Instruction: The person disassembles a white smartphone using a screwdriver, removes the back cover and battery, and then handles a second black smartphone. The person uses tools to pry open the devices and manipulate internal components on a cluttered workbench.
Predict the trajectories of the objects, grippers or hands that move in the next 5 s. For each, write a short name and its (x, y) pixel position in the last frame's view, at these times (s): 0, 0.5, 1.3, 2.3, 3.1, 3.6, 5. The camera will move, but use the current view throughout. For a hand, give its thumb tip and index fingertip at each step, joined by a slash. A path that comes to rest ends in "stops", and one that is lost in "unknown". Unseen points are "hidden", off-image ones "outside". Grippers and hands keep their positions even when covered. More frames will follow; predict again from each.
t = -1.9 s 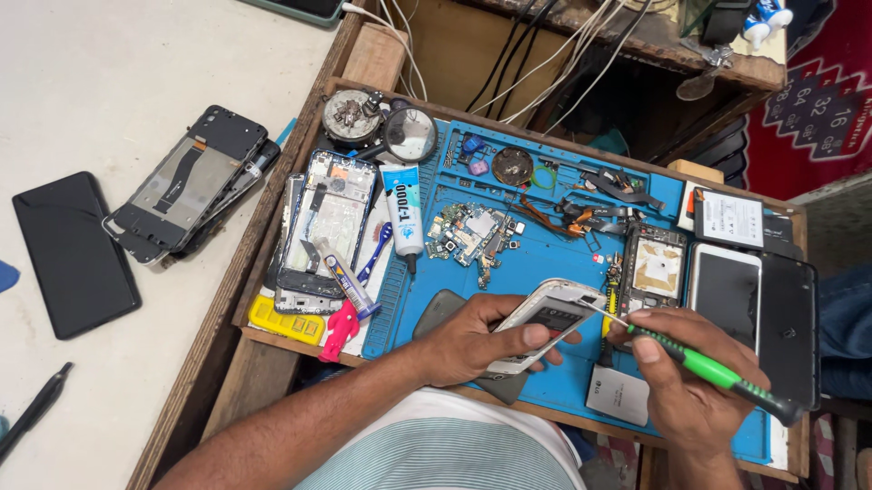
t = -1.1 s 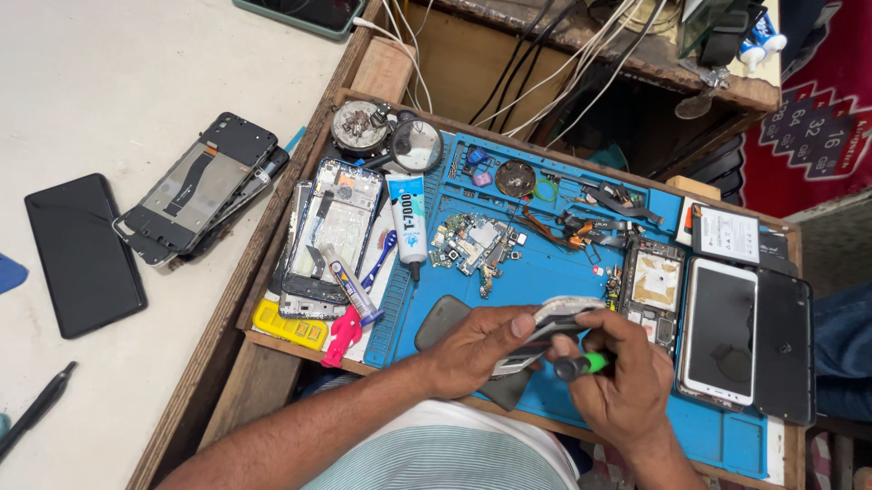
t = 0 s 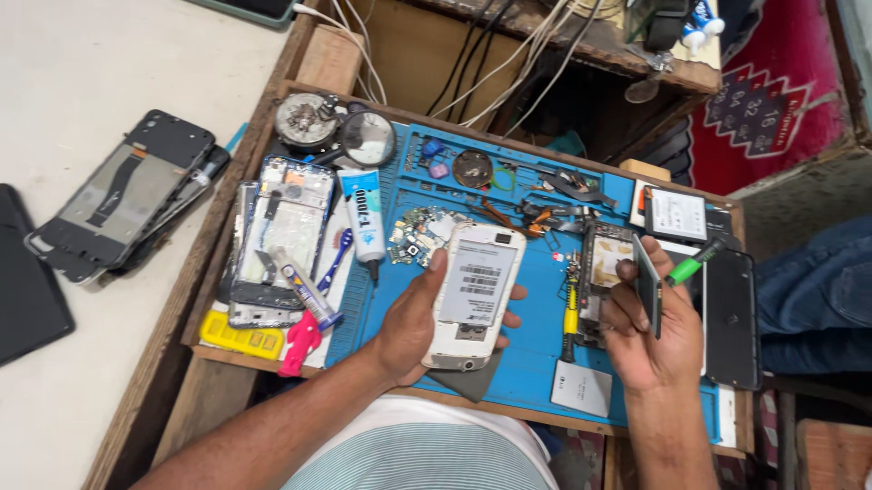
white smartphone body: (476, 297) (468, 297) (497, 316) (559, 270) (497, 273) (497, 270) (474, 279)
white phone mid-frame: (476, 297) (468, 297) (497, 316) (559, 270) (497, 273) (497, 270) (474, 279)
green and black screwdriver: (685, 269) (697, 269) (604, 293) (682, 313) (577, 338) (578, 332) (544, 396)
phone battery with red and black label: (647, 286) (678, 286) (485, 317) stops
left hand: (435, 252)/(505, 260) (427, 248)/(499, 258) (450, 274)/(533, 292) (470, 275)/(490, 225) (455, 221)/(468, 192) (455, 221)/(469, 187) (450, 236)/(446, 173)
right hand: (657, 272)/(647, 243) (681, 274)/(663, 266) (584, 284)/(577, 261) (614, 310)/(609, 295) (515, 364)/(510, 327) (516, 362)/(514, 321) (494, 364)/(509, 332)

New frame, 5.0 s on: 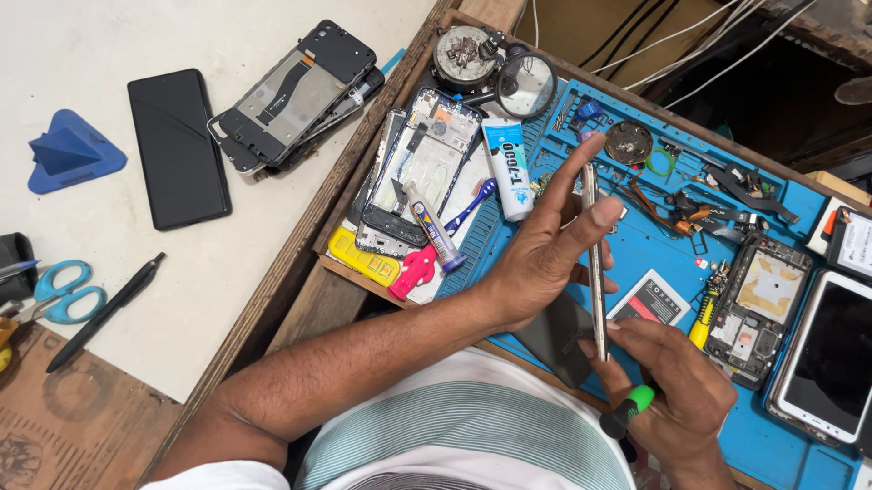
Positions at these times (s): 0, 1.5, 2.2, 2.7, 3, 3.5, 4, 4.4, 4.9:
white smartphone body: (595, 261) (593, 271) (612, 271) (613, 278) (612, 279) (635, 305) (636, 311) (637, 308) (642, 343)
white phone mid-frame: (595, 261) (593, 271) (612, 271) (613, 278) (612, 279) (635, 305) (636, 311) (637, 308) (642, 343)
green and black screwdriver: (636, 402) (637, 392) (647, 385) (670, 373) (663, 369) (713, 386) (726, 393) (706, 403) (768, 414)
left hand: (599, 210)/(595, 141) (643, 273)/(622, 183) (661, 298)/(641, 201) (657, 299)/(647, 199) (663, 305)/(650, 205) (673, 344)/(677, 243) (622, 411)/(694, 258) (616, 382)/(692, 258) (618, 416)/(711, 301)
right hand: (586, 353)/(614, 326) (591, 363)/(607, 315) (599, 365)/(614, 320) (599, 359)/(612, 323) (603, 353)/(616, 322) (637, 344)/(656, 325) (638, 357)/(666, 312) (652, 353)/(706, 297) (682, 355)/(699, 328)

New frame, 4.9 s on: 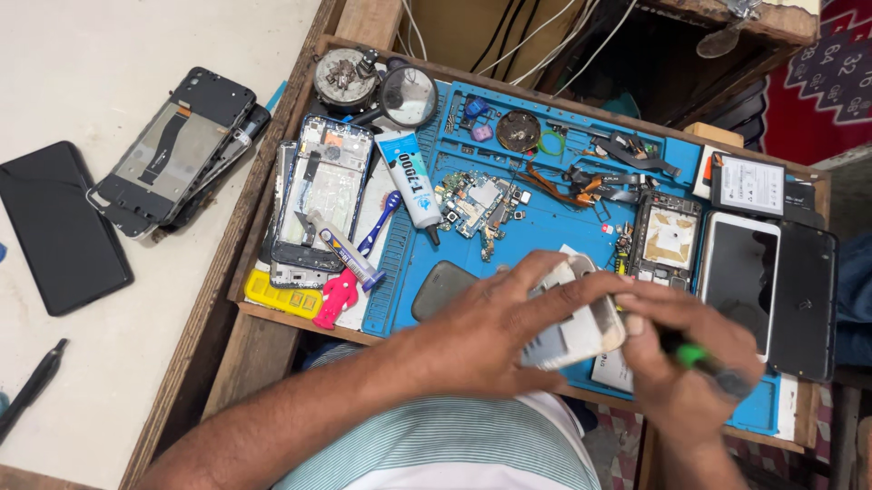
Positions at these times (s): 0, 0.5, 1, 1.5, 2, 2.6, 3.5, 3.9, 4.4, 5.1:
white smartphone body: (572, 316) (534, 286) (547, 298) (551, 282) (540, 294) (541, 295) (524, 293) (525, 282) (524, 242) (539, 267)
white phone mid-frame: (572, 316) (534, 286) (547, 298) (551, 282) (540, 294) (541, 295) (524, 293) (525, 282) (524, 242) (539, 267)
green and black screwdriver: (692, 355) (656, 327) (644, 328) (634, 307) (634, 290) (633, 302) (595, 327) (578, 323) (638, 305) (685, 302)
left hand: (564, 391)/(614, 265) (569, 341)/(553, 189) (571, 362)/(574, 216) (556, 363)/(563, 204) (551, 310)/(534, 196) (574, 325)/(531, 208) (562, 316)/(518, 207) (565, 322)/(512, 198) (523, 233)/(477, 174) (494, 227)/(499, 227)
right hand: (612, 318)/(620, 289) (585, 310)/(584, 282) (571, 327)/(578, 289) (575, 331)/(577, 280) (576, 321)/(566, 270) (578, 332)/(578, 281) (557, 354)/(543, 301) (535, 363)/(531, 302) (566, 331)/(560, 290) (627, 287)/(613, 260)

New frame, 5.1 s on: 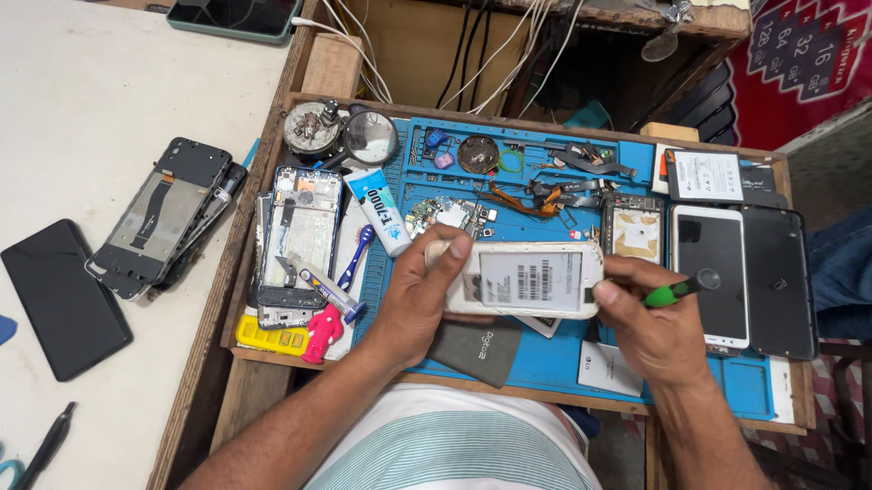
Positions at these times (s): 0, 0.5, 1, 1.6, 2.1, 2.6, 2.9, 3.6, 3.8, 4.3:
white smartphone body: (518, 279) (557, 325) (539, 300) (538, 305) (537, 308) (527, 317) (519, 315) (513, 332) (512, 299) (488, 273)
white phone mid-frame: (518, 279) (563, 323) hidden hidden hidden hidden hidden hidden hidden (501, 269)
green and black screwdriver: (665, 295) (656, 305) (648, 328) (646, 346) (647, 367) (654, 395) (630, 367) (625, 353) (642, 353) (596, 389)
left hand: (465, 247)/(475, 246) (553, 394)/(556, 292) (558, 393)/(522, 255) (558, 394)/(517, 247) (553, 390)/(518, 251) (507, 338)/(530, 263) (498, 327)/(528, 267) (488, 318)/(536, 293) (479, 304)/(504, 216) (517, 297)/(461, 185)
right hand: (606, 288)/(591, 263) (595, 295)/(587, 264) (569, 331)/(583, 251) (567, 340)/(578, 272) (581, 333)/(586, 285) (569, 361)/(586, 301) (558, 369)/(566, 288) (558, 344)/(555, 312) (569, 334)/(568, 304) (542, 351)/(540, 315)

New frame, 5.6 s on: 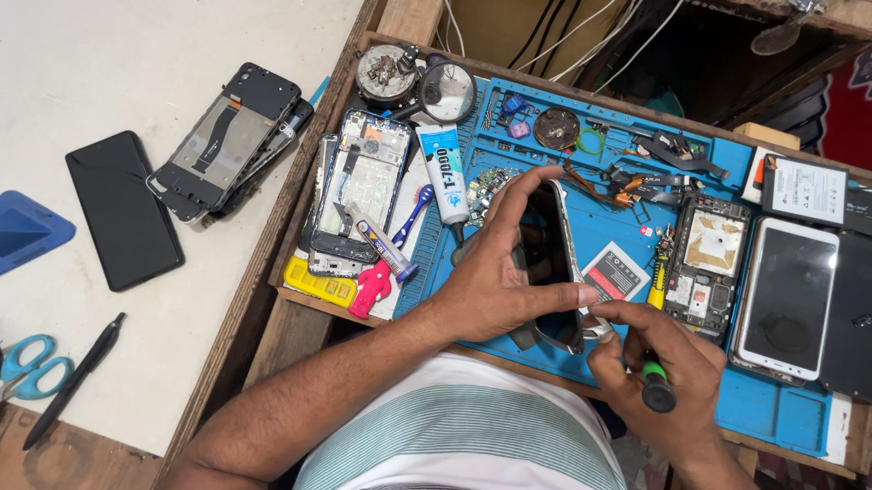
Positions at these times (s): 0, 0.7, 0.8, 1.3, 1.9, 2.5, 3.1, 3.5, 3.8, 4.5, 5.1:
white smartphone body: (552, 264) (549, 264) (558, 274) (576, 305) (593, 305) (597, 309) (552, 302) (556, 309) (561, 310) (580, 299) (558, 297)
white phone mid-frame: (574, 265) (557, 278) (572, 293) (602, 325) (622, 331) (653, 325) (591, 304) (590, 311) (600, 312) (612, 314) (585, 313)
green and black screwdriver: (654, 376) (674, 375) (678, 368) (676, 345) (671, 373) (695, 357) (668, 309) (646, 337) (658, 321) (667, 333) (667, 321)
left hand: (587, 298)/(556, 165) (561, 304)/(568, 167) (565, 321)/(583, 181) (575, 366)/(625, 238) (579, 373)/(636, 245) (581, 371)/(643, 277) (540, 301)/(587, 232) (564, 289)/(588, 230) (573, 298)/(598, 239) (559, 307)/(627, 279) (567, 293)/(602, 263)
right hand: (595, 339)/(597, 305) (605, 337)/(609, 311) (607, 333)/(613, 306) (605, 322)/(614, 302) (618, 317)/(647, 274) (650, 312)/(667, 281) (612, 292)/(633, 249) (603, 296)/(623, 263) (583, 313)/(626, 251) (594, 311)/(655, 278) (601, 323)/(632, 284)

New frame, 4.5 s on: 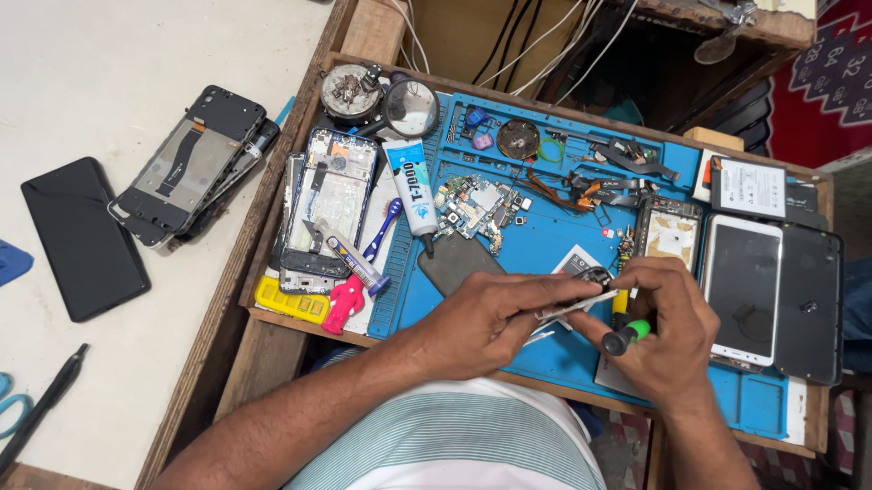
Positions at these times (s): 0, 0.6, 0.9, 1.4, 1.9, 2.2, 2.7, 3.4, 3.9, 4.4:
white smartphone body: (552, 302) (531, 302) (527, 283) (529, 244) (456, 160) (447, 142) (448, 151) (489, 165) (481, 165) (489, 164)
white phone mid-frame: (561, 314) (543, 315) (588, 314) (532, 306) stops
green and black screwdriver: (635, 331) (635, 319) (705, 286) (682, 285) (620, 298) (568, 320) (517, 331) (541, 355) (557, 317) (623, 305)
dark gray phone back cover: (463, 269) (463, 269) (463, 269) (463, 269) (463, 269) (463, 269) (463, 269) (467, 301) (491, 309) (522, 308)
left hand: (532, 312)/(592, 281) (539, 298)/(570, 266) (528, 271)/(544, 211) (516, 223)/(512, 162) (436, 151)/(413, 99) (426, 142)/(394, 82) (432, 151)/(412, 95) (466, 164)/(459, 108) (453, 157)/(452, 109) (458, 157)/(465, 115)
right hand: (567, 313)/(620, 278) (574, 325)/(601, 285) (635, 289)/(633, 248) (626, 266)/(652, 232) (591, 306)/(600, 271) (534, 323)/(552, 270) (488, 345)/(517, 277) (531, 356)/(518, 274) (525, 343)/(542, 275) (580, 312)/(576, 296)

